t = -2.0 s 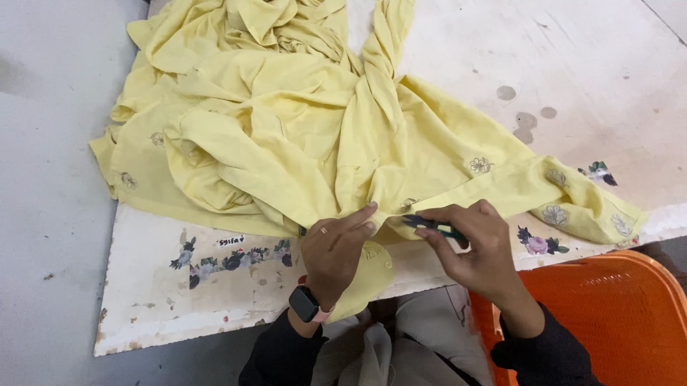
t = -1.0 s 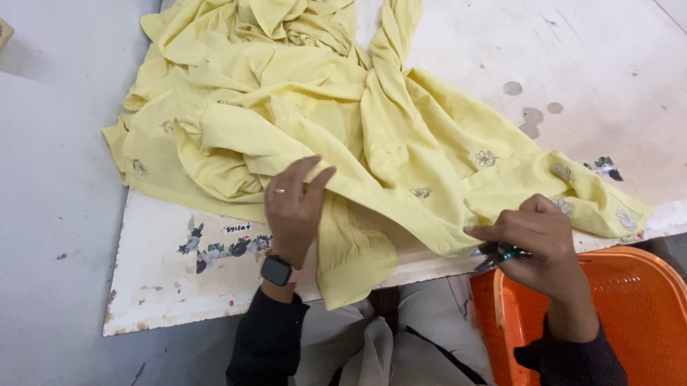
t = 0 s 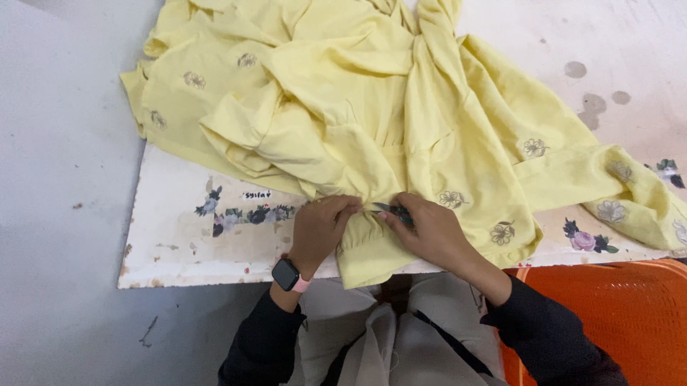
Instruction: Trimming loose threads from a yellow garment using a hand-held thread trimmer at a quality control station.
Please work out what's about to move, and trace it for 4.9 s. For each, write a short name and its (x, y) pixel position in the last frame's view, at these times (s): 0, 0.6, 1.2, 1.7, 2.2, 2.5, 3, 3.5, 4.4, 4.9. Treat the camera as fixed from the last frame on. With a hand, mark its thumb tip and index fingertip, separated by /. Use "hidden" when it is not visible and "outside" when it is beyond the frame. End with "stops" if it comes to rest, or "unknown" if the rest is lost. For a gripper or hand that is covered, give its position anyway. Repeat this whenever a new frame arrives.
yellow blouse with embroidered flowers: (440, 150) (436, 148) (428, 150) (418, 147) (423, 149) (425, 145) (453, 154) (469, 125) (435, 119) (438, 122)
black and teal thread trimmer: (395, 211) (387, 211) (337, 186) (337, 188) (340, 188) (464, 229) (598, 172) (603, 145) (490, 143) (501, 145)
left hand: (356, 204)/(358, 202) (316, 179)/(321, 180) (317, 180)/(320, 182) (312, 182)/(310, 181) (296, 181)/(299, 180) (267, 197)/(249, 179) (447, 196)/(456, 194) (433, 202)/(434, 186) (420, 168)/(401, 166) (387, 139)/(393, 150)
right hand: (383, 217)/(392, 209) (378, 214)/(388, 209) (344, 189)/(354, 186) (346, 190)/(357, 188) (353, 190)/(360, 189) (440, 259)/(447, 226) (563, 155)/(568, 162) (548, 143)/(551, 133) (459, 137)/(472, 107) (469, 137)/(464, 135)

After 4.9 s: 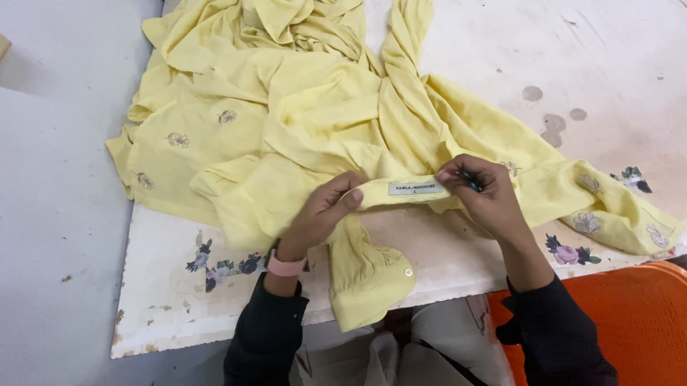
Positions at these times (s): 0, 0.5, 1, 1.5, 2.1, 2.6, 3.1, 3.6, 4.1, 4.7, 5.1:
yellow blouse with embroidered flowers: (408, 166) (415, 163) (414, 164) (409, 173) (376, 205) (356, 185) (395, 207) (394, 207) (393, 198) (393, 206) (382, 199)
black and teal thread trimmer: (470, 181) (407, 198) (400, 198) (415, 247) (662, 181) (530, 57) (393, 155) (423, 113) (420, 127) (396, 183) (404, 154)
left hand: (362, 189)/(369, 197) (397, 201)/(375, 194) (395, 211)/(379, 194) (349, 187)/(367, 158) (219, 191)/(226, 158) (113, 149)/(64, 104) (386, 202)/(375, 199) (358, 216)/(349, 207) (369, 177)/(358, 174) (354, 186)/(344, 163) (342, 179)/(332, 156)
right hand: (440, 175)/(435, 174) (413, 202)/(413, 189) (409, 201)/(405, 193) (399, 231)/(389, 223) (654, 181)/(654, 153) (541, 62)/(528, 44) (371, 168)/(379, 159) (398, 121)/(405, 118) (401, 129)/(405, 111) (371, 183)/(367, 180) (387, 164)/(389, 140)

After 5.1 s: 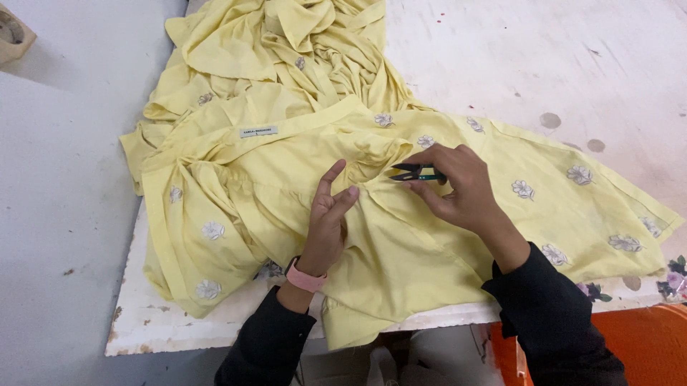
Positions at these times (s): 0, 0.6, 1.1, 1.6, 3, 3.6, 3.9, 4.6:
yellow blouse with embroidered flowers: (392, 214) (391, 218) (388, 217) (387, 216) (388, 211) (392, 210) (391, 211) (378, 228)
black and teal thread trimmer: (420, 173) (398, 186) (407, 180) (408, 180) (446, 234) (450, 242) (457, 233) (351, 177)
left hand: (353, 192)/(344, 167) (355, 195)/(347, 172) (375, 204)/(336, 165) (372, 202)/(330, 176) (407, 270)/(404, 248) (363, 183)/(358, 183) (347, 179)/(346, 177) (340, 177)/(335, 173)
right hand: (401, 182)/(405, 158) (390, 190)/(390, 179) (385, 192)/(390, 172) (382, 196)/(396, 171) (430, 244)/(430, 232) (441, 254)/(437, 239) (440, 238)/(439, 226) (363, 179)/(370, 181)

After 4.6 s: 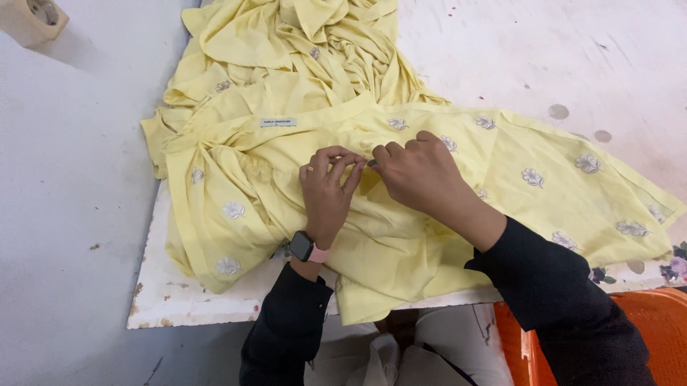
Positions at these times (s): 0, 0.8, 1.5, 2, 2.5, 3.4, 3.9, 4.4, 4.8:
yellow blouse with embroidered flowers: (399, 212) (405, 203) (409, 202) (411, 191) (406, 197) (395, 193) (402, 198) (410, 199) (408, 207)
black and teal thread trimmer: (375, 163) (386, 264) (415, 265) (419, 228) (441, 206) (418, 223) (436, 180) (454, 201) (439, 189)
left hand: (363, 163)/(359, 159) (363, 194)/(354, 193) (348, 162)/(358, 160) (352, 171)/(352, 162) (357, 190)/(347, 153) (373, 200)/(368, 148) (370, 205)/(363, 153) (378, 198)/(369, 154) (370, 199)/(368, 159)
right hand: (386, 166)/(393, 167) (404, 261)/(398, 255) (436, 261)/(417, 246) (389, 222)/(399, 195) (412, 199)/(411, 199) (396, 203)/(392, 208) (398, 172)/(403, 144) (426, 188)/(429, 197) (431, 191)/(431, 175)

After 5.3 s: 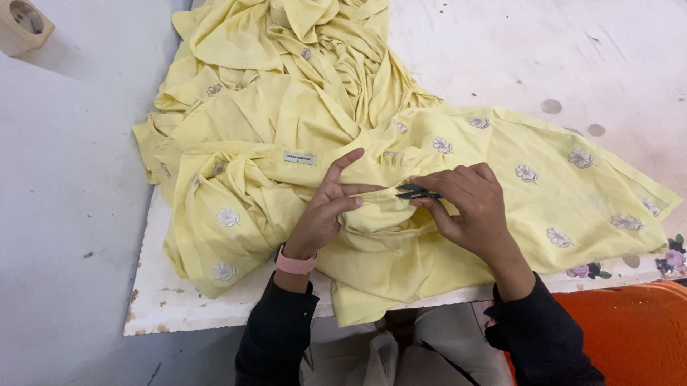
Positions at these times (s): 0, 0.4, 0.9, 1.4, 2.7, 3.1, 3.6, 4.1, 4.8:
black and teal thread trimmer: (418, 192) (410, 195) (408, 197) (425, 195) (451, 220) (433, 225) (413, 230) (400, 200) (417, 197)
right hand: (414, 195)/(412, 181) (409, 198)/(409, 186) (413, 194)/(410, 185) (421, 197)/(421, 186) (427, 202)/(425, 207) (416, 200)/(411, 203) (401, 215)/(399, 193) (406, 199)/(404, 190) (417, 196)/(415, 188)

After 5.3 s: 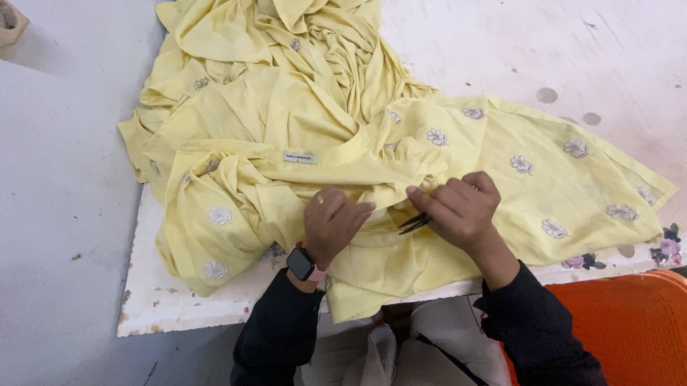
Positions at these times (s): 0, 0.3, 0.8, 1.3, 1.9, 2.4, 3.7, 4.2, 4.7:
yellow blouse with embroidered flowers: (392, 198) (391, 201) (392, 202) (392, 202) (423, 201) (456, 194) (428, 204) (420, 170) (435, 209)
black and teal thread trimmer: (416, 222) (438, 225) (440, 218) (432, 226) (604, 169) outside (454, 171) (590, 157) (496, 196)
left hand: (374, 207)/(371, 205) (368, 233)/(377, 226) (373, 228)/(390, 222) (360, 270)/(388, 222) (337, 173)/(298, 176) (307, 122)/(317, 121) (291, 165)/(320, 149) (177, 110)/(196, 70) (274, 143)/(272, 136)
right hand: (414, 192)/(413, 195) (403, 215)/(406, 204) (401, 208)/(399, 205) (399, 227)/(406, 211) (592, 143)/(562, 139) outside (414, 157)/(427, 138) (602, 104)/(574, 107) (448, 197)/(445, 188)

